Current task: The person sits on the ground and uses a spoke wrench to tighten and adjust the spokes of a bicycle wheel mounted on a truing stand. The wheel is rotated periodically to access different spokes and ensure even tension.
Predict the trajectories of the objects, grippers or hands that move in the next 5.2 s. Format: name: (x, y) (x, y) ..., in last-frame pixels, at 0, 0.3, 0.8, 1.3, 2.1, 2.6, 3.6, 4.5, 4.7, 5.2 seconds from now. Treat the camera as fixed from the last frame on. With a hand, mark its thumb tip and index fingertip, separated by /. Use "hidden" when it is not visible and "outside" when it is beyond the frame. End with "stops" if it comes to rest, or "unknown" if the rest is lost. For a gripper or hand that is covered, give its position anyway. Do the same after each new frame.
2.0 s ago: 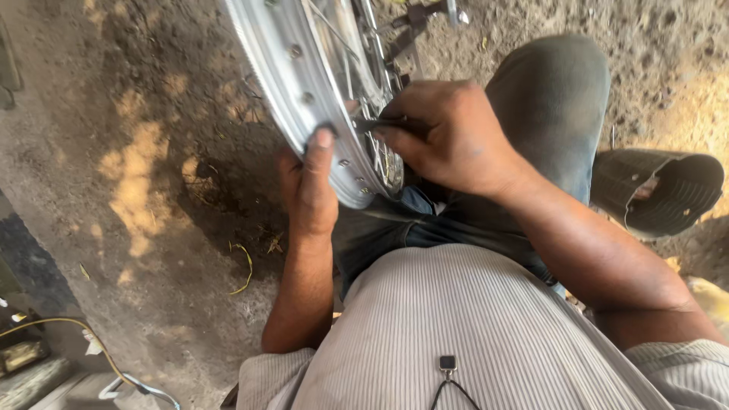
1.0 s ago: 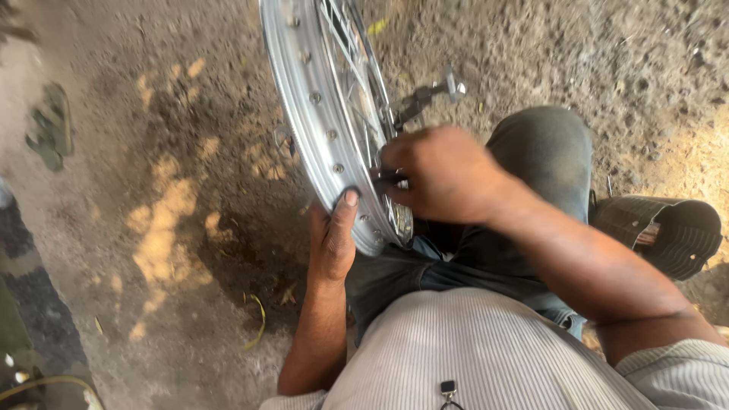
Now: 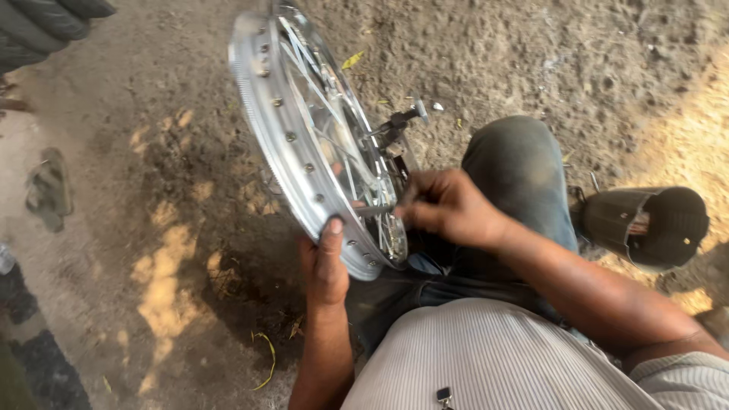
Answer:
silver spoked wheel: (319, 139) (315, 138) (321, 141) (308, 149) (311, 144) (307, 142) (308, 138) (318, 144) (313, 147) (311, 146)
small metal spoke wrench: (382, 210) (346, 161) (376, 230) (371, 223) (349, 184) (376, 197) (360, 196) (377, 205) (367, 207) (363, 220)
left hand: (334, 228)/(335, 194) (335, 231)/(341, 202) (326, 229)/(329, 203) (329, 248)/(324, 224) (338, 244)/(334, 236) (332, 244)/(330, 235) (332, 237)/(331, 237) (347, 246)/(353, 246) (341, 248)/(348, 242) (341, 250)/(344, 248)
right hand: (392, 216)/(397, 218) (342, 169)/(357, 178) (378, 248)/(374, 240) (377, 237)/(358, 222) (358, 198)/(342, 164) (384, 208)/(383, 183) (372, 205)/(375, 173) (385, 211)/(401, 201) (378, 218)/(394, 206) (379, 226)/(380, 204)

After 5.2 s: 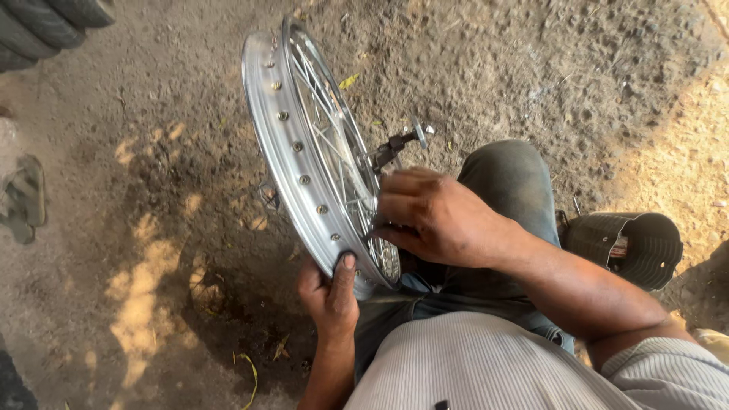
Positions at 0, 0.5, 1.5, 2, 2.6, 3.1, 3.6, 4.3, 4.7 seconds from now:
small metal spoke wrench: (372, 231) (379, 244) (381, 222) (384, 229) (372, 227) (364, 191) (397, 209) (382, 249) (382, 224)
left hand: (345, 261)/(346, 259) (339, 252)/(340, 235) (342, 259)/(328, 243) (331, 247)/(337, 241) (324, 253)/(327, 233) (339, 257)/(340, 240) (340, 253)/(344, 242) (331, 244)/(332, 232) (341, 249)/(333, 236)
right hand: (388, 237)/(389, 217) (379, 255)/(375, 238) (391, 232)/(384, 219) (376, 238)/(380, 232) (374, 237)/(370, 225) (358, 209)/(365, 213) (373, 222)/(380, 224) (376, 261)/(383, 265) (393, 230)/(389, 231)

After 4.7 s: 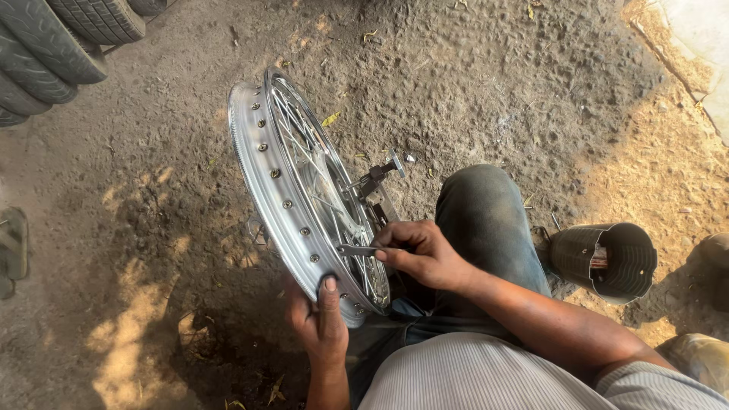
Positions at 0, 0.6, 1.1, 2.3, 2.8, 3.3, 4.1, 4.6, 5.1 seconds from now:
small metal spoke wrench: (364, 251) (357, 249) (368, 276) (360, 253) (362, 253) (360, 249) (360, 251) (365, 231) (360, 233)
left hand: (327, 278)/(320, 265) (334, 288)/(329, 256) (330, 288)/(323, 247) (322, 273)/(315, 239) (326, 274)/(316, 244) (328, 285)/(327, 274) stops
right hand: (375, 255)/(372, 256) (354, 232)/(357, 226) (379, 278)/(405, 280) (370, 242)/(391, 250) (373, 264)/(369, 255) (376, 249)/(371, 248) (372, 256)/(358, 245) (366, 244)/(362, 233) (363, 247)/(363, 233)

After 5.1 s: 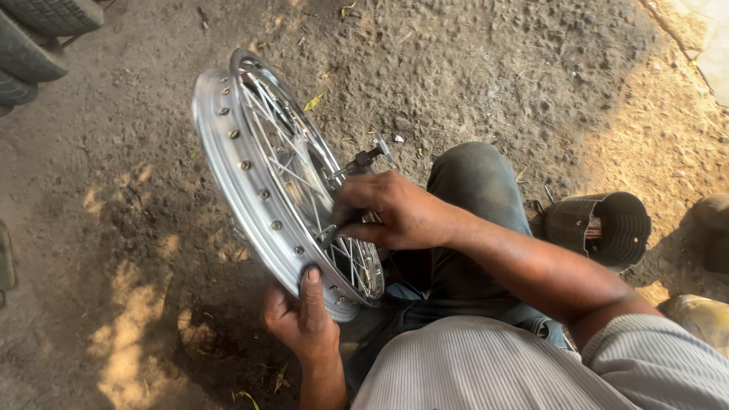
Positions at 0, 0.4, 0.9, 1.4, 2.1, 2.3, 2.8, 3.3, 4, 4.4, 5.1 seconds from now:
small metal spoke wrench: (337, 225) (351, 249) (355, 245) (350, 243) (348, 239) (351, 271) (332, 246) (333, 266) (330, 250) (334, 248) (344, 272)
left hand: (310, 275)/(305, 265) (310, 274)/(306, 265) (320, 284)/(321, 271) (313, 282)/(312, 266) (313, 282)/(311, 270) (308, 283)/(306, 268) (303, 288)/(301, 276) (304, 276)/(302, 259) (291, 264)/(292, 242) (291, 265)/(288, 239) (286, 267)/(283, 235)
right hand: (341, 240)/(340, 225) (346, 263)/(354, 249) (357, 257)/(349, 247) (353, 258)/(348, 248) (348, 254)/(345, 241) (355, 280)/(348, 267) (343, 260)/(339, 237) (349, 279)/(322, 258) (337, 266)/(332, 248) (337, 259)/(315, 238) (346, 273)/(355, 280)

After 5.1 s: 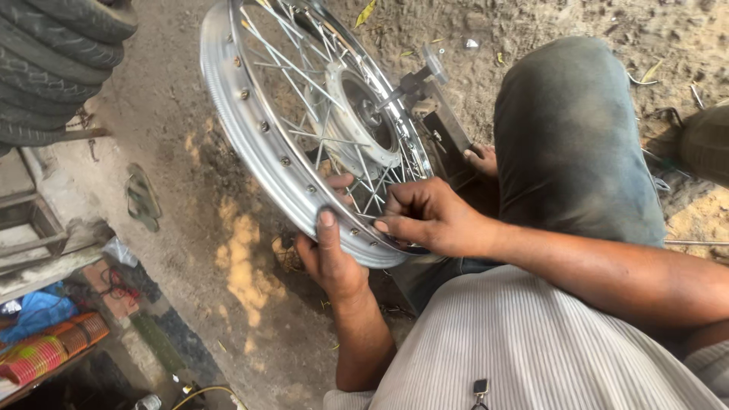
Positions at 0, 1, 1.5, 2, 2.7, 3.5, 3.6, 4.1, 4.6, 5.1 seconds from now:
silver spoked wheel: (317, 125) (325, 106) (325, 104) (331, 100) (327, 104) (336, 108) (332, 109) (308, 120) stops
small metal spoke wrench: (390, 219) (375, 176) (375, 184) (379, 192) (323, 132) (374, 202) (374, 197) (371, 177) (364, 180) (369, 173)
left hand: (325, 215)/(326, 180) (343, 211)/(305, 166) (352, 215)/(322, 158) (345, 213)/(351, 188) (342, 220)/(329, 177) (339, 208)/(350, 176) (350, 214)/(350, 172) (338, 208)/(319, 171) (337, 213)/(331, 186) (336, 216)/(330, 199)
right hand: (390, 220)/(403, 226) (402, 178)/(406, 183) (388, 169)/(400, 173) (387, 186)/(412, 188) (323, 129)/(351, 141) (391, 216)/(391, 206) (391, 202)/(385, 192) (394, 174)/(401, 174) (369, 183)/(377, 163) (390, 167)/(401, 132)

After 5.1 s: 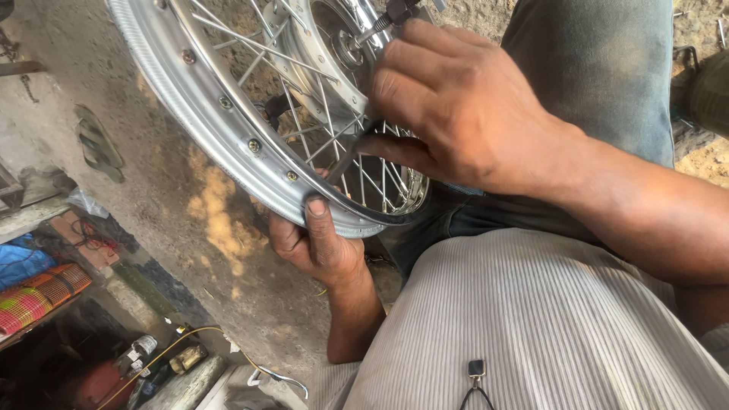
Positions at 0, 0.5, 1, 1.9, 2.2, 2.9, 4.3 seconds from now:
silver spoked wheel: (273, 93) (280, 88) (287, 89) (281, 87) stops
small metal spoke wrench: (349, 157) (358, 164) (346, 135) (371, 163) (367, 177) (375, 191) (370, 188)
left hand: (314, 203)/(307, 182) (311, 195)/(308, 163) (324, 197)/(314, 178) (335, 202)/(324, 158) (337, 200)/(341, 175) (332, 201)/(344, 181) (337, 203)/(350, 186)
right hand: (374, 149)/(386, 106) (379, 169)/(385, 161) (349, 141)/(342, 81) (381, 167)/(389, 155) (378, 193)/(363, 158) (390, 183)/(391, 179) (374, 179)/(355, 171)

